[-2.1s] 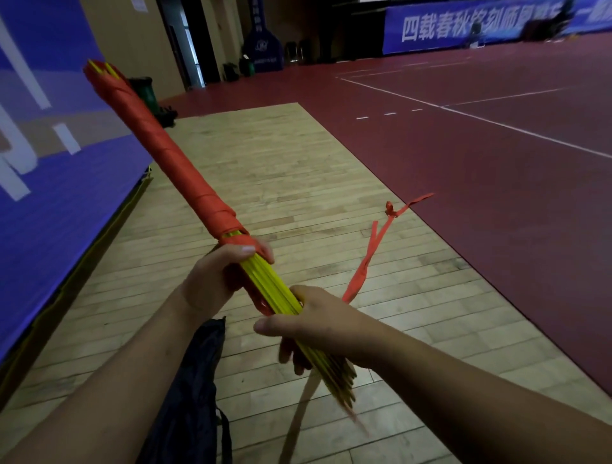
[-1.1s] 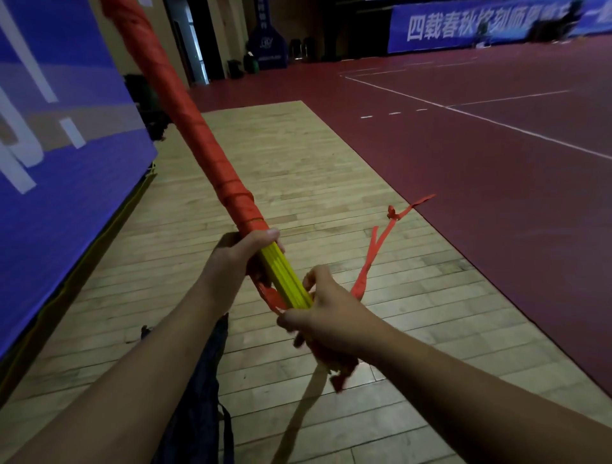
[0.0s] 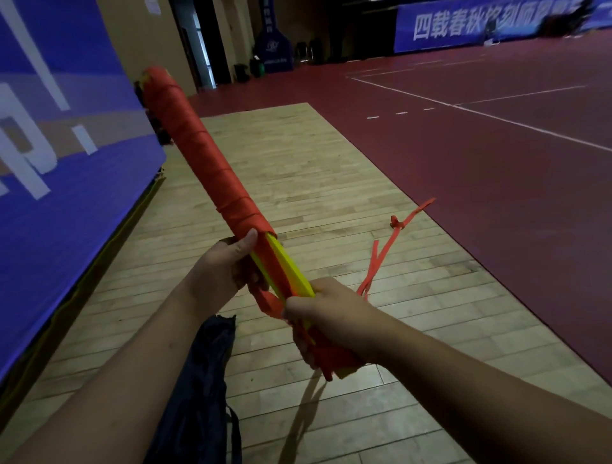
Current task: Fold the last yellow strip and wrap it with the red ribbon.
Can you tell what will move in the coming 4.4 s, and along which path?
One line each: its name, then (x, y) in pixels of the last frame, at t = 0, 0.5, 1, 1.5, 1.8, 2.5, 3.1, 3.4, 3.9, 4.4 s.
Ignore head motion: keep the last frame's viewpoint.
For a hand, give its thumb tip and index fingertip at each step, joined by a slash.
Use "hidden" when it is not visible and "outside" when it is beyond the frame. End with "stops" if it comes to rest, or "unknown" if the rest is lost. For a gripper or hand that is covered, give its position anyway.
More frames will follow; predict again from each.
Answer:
bundle of yellow strips with red ribbon: (251, 228) (258, 230) (270, 245) (258, 240) (254, 239) (267, 233) (271, 243) (275, 236) (249, 227) (255, 226)
left hand: (265, 236)/(286, 249) (286, 247)/(282, 253) (286, 235)/(291, 263) (291, 246)/(285, 262) (277, 256)/(282, 259) (303, 251)/(302, 269) (300, 255)/(298, 277) (310, 241)/(301, 273) (272, 227)/(279, 243) (288, 237)/(271, 263)
right hand: (283, 313)/(290, 316) (282, 295)/(301, 284) (284, 314)/(292, 315) (286, 298)/(307, 301) (279, 317)/(274, 326) (293, 295)/(314, 290) (289, 283)/(308, 307) (294, 292)/(313, 289) (261, 295)/(273, 305) (281, 279)/(304, 274)

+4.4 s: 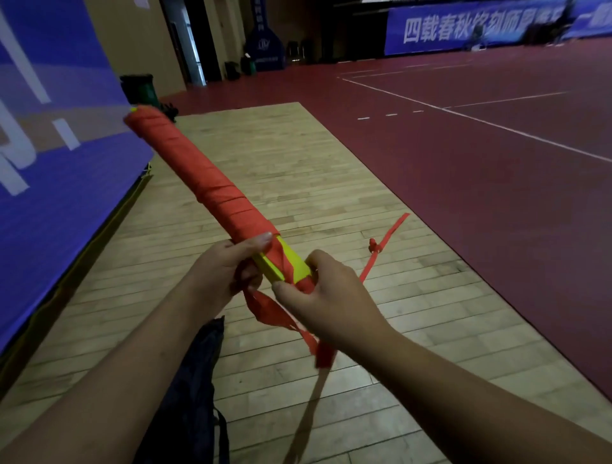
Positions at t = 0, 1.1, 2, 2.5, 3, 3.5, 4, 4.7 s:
bundle of yellow strips with red ribbon: (244, 225) (258, 231) (254, 229) (277, 267) (277, 256) (340, 280) (363, 262) (356, 262)
left hand: (278, 237)/(260, 263) (279, 250)/(293, 270) (290, 249)/(293, 257) (287, 266)/(285, 299) (296, 273)/(286, 287) (333, 315)/(321, 319) (369, 337)/(341, 343) (373, 320)/(368, 341)
right hand: (271, 279)/(294, 274) (278, 287)/(263, 298) (277, 277)/(270, 302) (268, 299)/(275, 311) (263, 299)/(285, 323) (336, 245)/(327, 268) (337, 249)/(348, 253) (335, 236)/(336, 247)

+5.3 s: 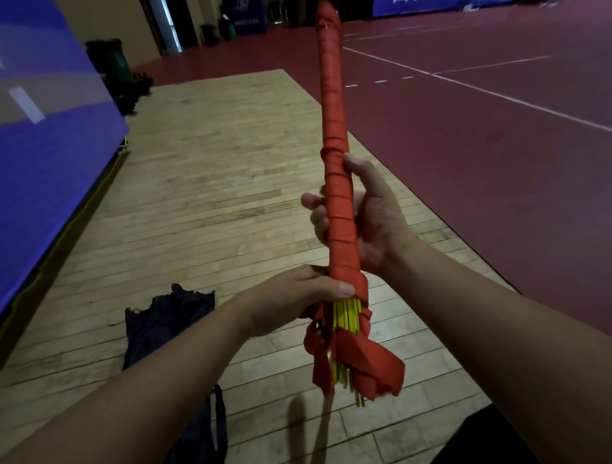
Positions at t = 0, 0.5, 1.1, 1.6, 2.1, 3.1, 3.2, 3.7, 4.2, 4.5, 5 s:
bundle of yellow strips with red ribbon: (340, 210) (351, 209) (340, 219) (354, 222) (357, 223) (346, 218) (342, 227) (346, 201) (346, 219) (366, 199) (346, 223)
left hand: (355, 294)/(361, 302) (371, 315)/(351, 315) (369, 287)/(361, 309) (382, 290)/(399, 327) (371, 283)/(385, 367) (372, 352)/(377, 333) (369, 349)/(371, 349) (377, 350)/(354, 328) (368, 345)/(364, 323) (371, 331)/(346, 325) (362, 333)/(371, 329)
right hand: (336, 158)/(309, 189) (323, 195)/(337, 197) (331, 168)/(323, 204) (347, 169)/(337, 203) (345, 169)/(337, 207) (335, 157)/(319, 190) (324, 169)/(323, 198) (318, 182)/(332, 196) (324, 181)/(326, 199) (344, 189)/(350, 198) (326, 185)/(319, 196)

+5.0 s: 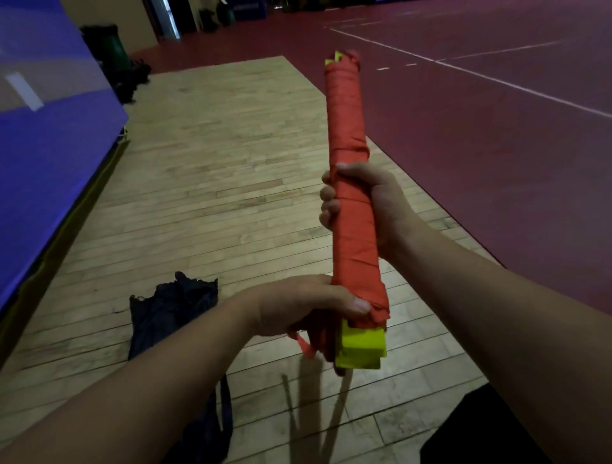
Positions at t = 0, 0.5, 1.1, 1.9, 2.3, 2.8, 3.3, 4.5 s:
bundle of yellow strips with red ribbon: (352, 206) (357, 178) (338, 197) (335, 211) (321, 178) (329, 239) (316, 204) (327, 257)
left hand: (369, 313)/(376, 310) (373, 310)/(358, 325) (351, 329)/(348, 333) (352, 342)/(344, 345) (306, 293)/(304, 295) (307, 314)/(298, 328) (292, 270)/(295, 282) (312, 287)/(317, 301)
right hand: (331, 169)/(324, 179) (336, 170)/(337, 183) (311, 199)/(316, 204) (302, 193)/(309, 203) (332, 145)/(296, 186) (300, 215)/(301, 209) (315, 169)/(298, 201) (297, 193)/(299, 203)

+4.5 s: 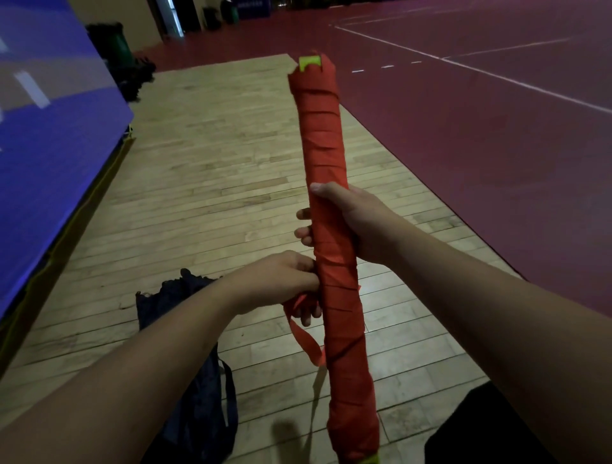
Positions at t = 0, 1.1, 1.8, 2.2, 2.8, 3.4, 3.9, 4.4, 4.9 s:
bundle of yellow strips with red ribbon: (335, 254) (331, 252) (345, 259) (324, 254) (334, 253) (338, 248) (336, 254) (338, 248) (324, 228)
left hand: (319, 284)/(325, 298) (351, 285)/(331, 294) (353, 293)/(338, 293) (338, 297)/(334, 287) (349, 294)/(330, 283) (329, 293)/(333, 283) (344, 294)/(327, 278) (351, 289)/(343, 283) (339, 285)/(337, 276)
right hand: (306, 189)/(307, 199) (353, 149)/(323, 186) (325, 173)/(330, 189) (326, 171)/(324, 180) (327, 176)/(331, 187) (314, 186)/(315, 182) (322, 186)/(331, 200) (305, 197)/(309, 194) (315, 168)/(306, 183)

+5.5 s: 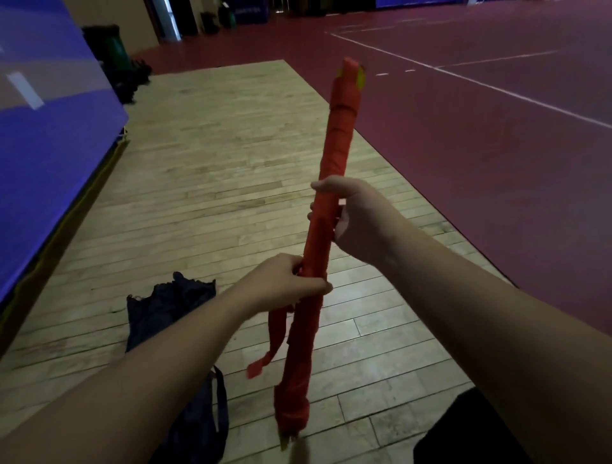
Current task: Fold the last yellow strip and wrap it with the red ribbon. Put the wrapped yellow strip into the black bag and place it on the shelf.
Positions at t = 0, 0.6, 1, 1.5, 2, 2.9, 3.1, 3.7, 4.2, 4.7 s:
bundle of yellow strips with red ribbon: (317, 251) (323, 252) (333, 252) (317, 239) (330, 264) (311, 267) (313, 264) (211, 282) (135, 363) (145, 418)
left hand: (333, 284)/(324, 280) (336, 291)/(315, 287) (326, 284)/(325, 285) (288, 251)/(294, 264) (293, 283)/(305, 288) (311, 280)/(314, 284) (316, 281)/(317, 284) (200, 279)/(200, 270) (40, 400)/(44, 409) outside
right hand: (309, 187)/(311, 192) (313, 181)/(318, 195) (305, 181)/(305, 183) (308, 211)/(311, 196) (299, 195)/(311, 191) (289, 192)/(291, 195) (289, 195)/(295, 199) (189, 240)/(181, 266) (94, 349)/(107, 356) (103, 414)/(113, 420)

